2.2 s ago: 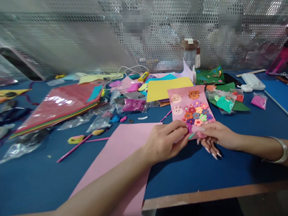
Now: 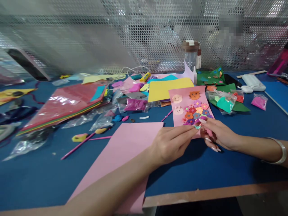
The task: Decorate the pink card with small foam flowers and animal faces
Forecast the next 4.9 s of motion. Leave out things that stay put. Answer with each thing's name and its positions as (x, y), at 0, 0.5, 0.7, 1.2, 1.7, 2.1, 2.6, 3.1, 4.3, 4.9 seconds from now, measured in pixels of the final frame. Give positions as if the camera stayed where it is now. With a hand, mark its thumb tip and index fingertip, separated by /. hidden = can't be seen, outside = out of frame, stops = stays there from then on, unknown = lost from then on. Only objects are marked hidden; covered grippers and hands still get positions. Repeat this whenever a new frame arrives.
pink clay lump: (209, 133) hidden hidden hidden hidden hidden (195, 134) (195, 144) hidden (202, 142)
magenta clay lump: (198, 122) (200, 120) (198, 122) (195, 123) (204, 126) hidden hidden hidden hidden (213, 146)
left hand: (191, 136)/(198, 133) (204, 140)/(201, 138) (206, 143)/(200, 137) (204, 138)/(200, 137) (185, 131)/(182, 134) (189, 126)/(191, 120) (194, 136)/(189, 144) (193, 151)/(191, 153) (202, 153)/(200, 143) (198, 144)/(195, 145)
right hand: (198, 121)/(202, 129) (195, 124)/(193, 128) (194, 126)/(193, 131) (194, 125)/(189, 127) (202, 128)/(207, 134) (202, 129)/(198, 128) (198, 136)/(210, 142) (192, 143)/(200, 143) (198, 149)/(206, 155) (195, 151)/(206, 150)

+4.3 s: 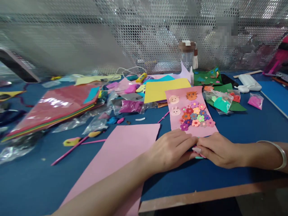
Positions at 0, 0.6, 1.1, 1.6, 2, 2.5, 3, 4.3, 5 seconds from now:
pink clay lump: hidden (199, 143) (196, 130) (194, 138) (196, 140) (194, 127) (196, 135) (195, 129) (195, 130)
magenta clay lump: hidden (211, 146) hidden hidden hidden (211, 136) (206, 142) hidden (208, 134)
left hand: (199, 154)/(197, 144) (195, 145)/(192, 146) (186, 131)/(187, 134) (196, 144)/(198, 123) (196, 144)/(190, 146) (181, 123)/(182, 125) (193, 138)/(198, 132) (190, 131)/(192, 130) (187, 131)/(190, 129)
right hand: (195, 150)/(203, 156) (192, 152)/(203, 151) (200, 131)/(212, 139) (195, 137)/(204, 148) (191, 145)/(204, 149) (199, 126)/(208, 137) (195, 152)/(201, 147) (196, 126)/(203, 136) (192, 137)/(192, 135)

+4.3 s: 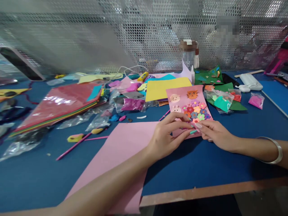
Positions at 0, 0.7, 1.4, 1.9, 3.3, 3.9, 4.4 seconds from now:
pink clay lump: (196, 127) (195, 129) (195, 132) (195, 134) (196, 136) (194, 135) (194, 135)
left hand: (190, 130)/(192, 129) (187, 130)/(190, 127) (190, 135)/(198, 127) (192, 135)/(196, 130) (195, 140)/(193, 136) (194, 141)/(198, 130) (193, 137)/(191, 131)
right hand: (196, 124)/(203, 135) (193, 135)/(193, 133) (194, 129)/(195, 134) (195, 132)/(196, 136) (196, 127)/(204, 140) (196, 129)/(198, 138) (195, 130)/(197, 139)

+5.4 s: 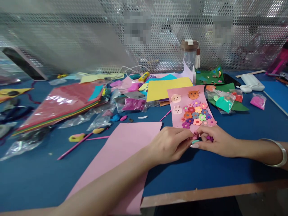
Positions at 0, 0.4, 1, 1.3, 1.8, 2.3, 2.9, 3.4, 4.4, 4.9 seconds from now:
pink clay lump: (196, 136) (196, 141) (194, 142) (195, 143) (196, 140) (195, 144) (194, 144) (194, 144) (196, 141) (197, 143)
left hand: (191, 140)/(190, 143) (196, 146)/(190, 145) (195, 143)/(189, 147) (195, 144)/(191, 146) (194, 142)/(191, 142) (196, 147)/(190, 147) (195, 146)/(189, 147) (196, 146)/(190, 147) (194, 139)/(185, 145) (193, 139)/(186, 143)
right hand: (193, 147)/(197, 142) (196, 151)/(201, 147) (195, 150)/(202, 150) (196, 153)/(205, 151) (195, 150)/(205, 149) (198, 151)/(207, 150) (198, 151)/(207, 150) (198, 150)/(208, 150) (196, 147)/(211, 151) (197, 149)/(208, 154)

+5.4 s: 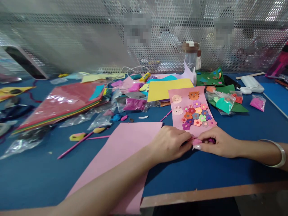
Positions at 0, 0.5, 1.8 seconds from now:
right hand: (196, 147)/(204, 153) (196, 150)/(201, 155) (198, 138)/(203, 144)

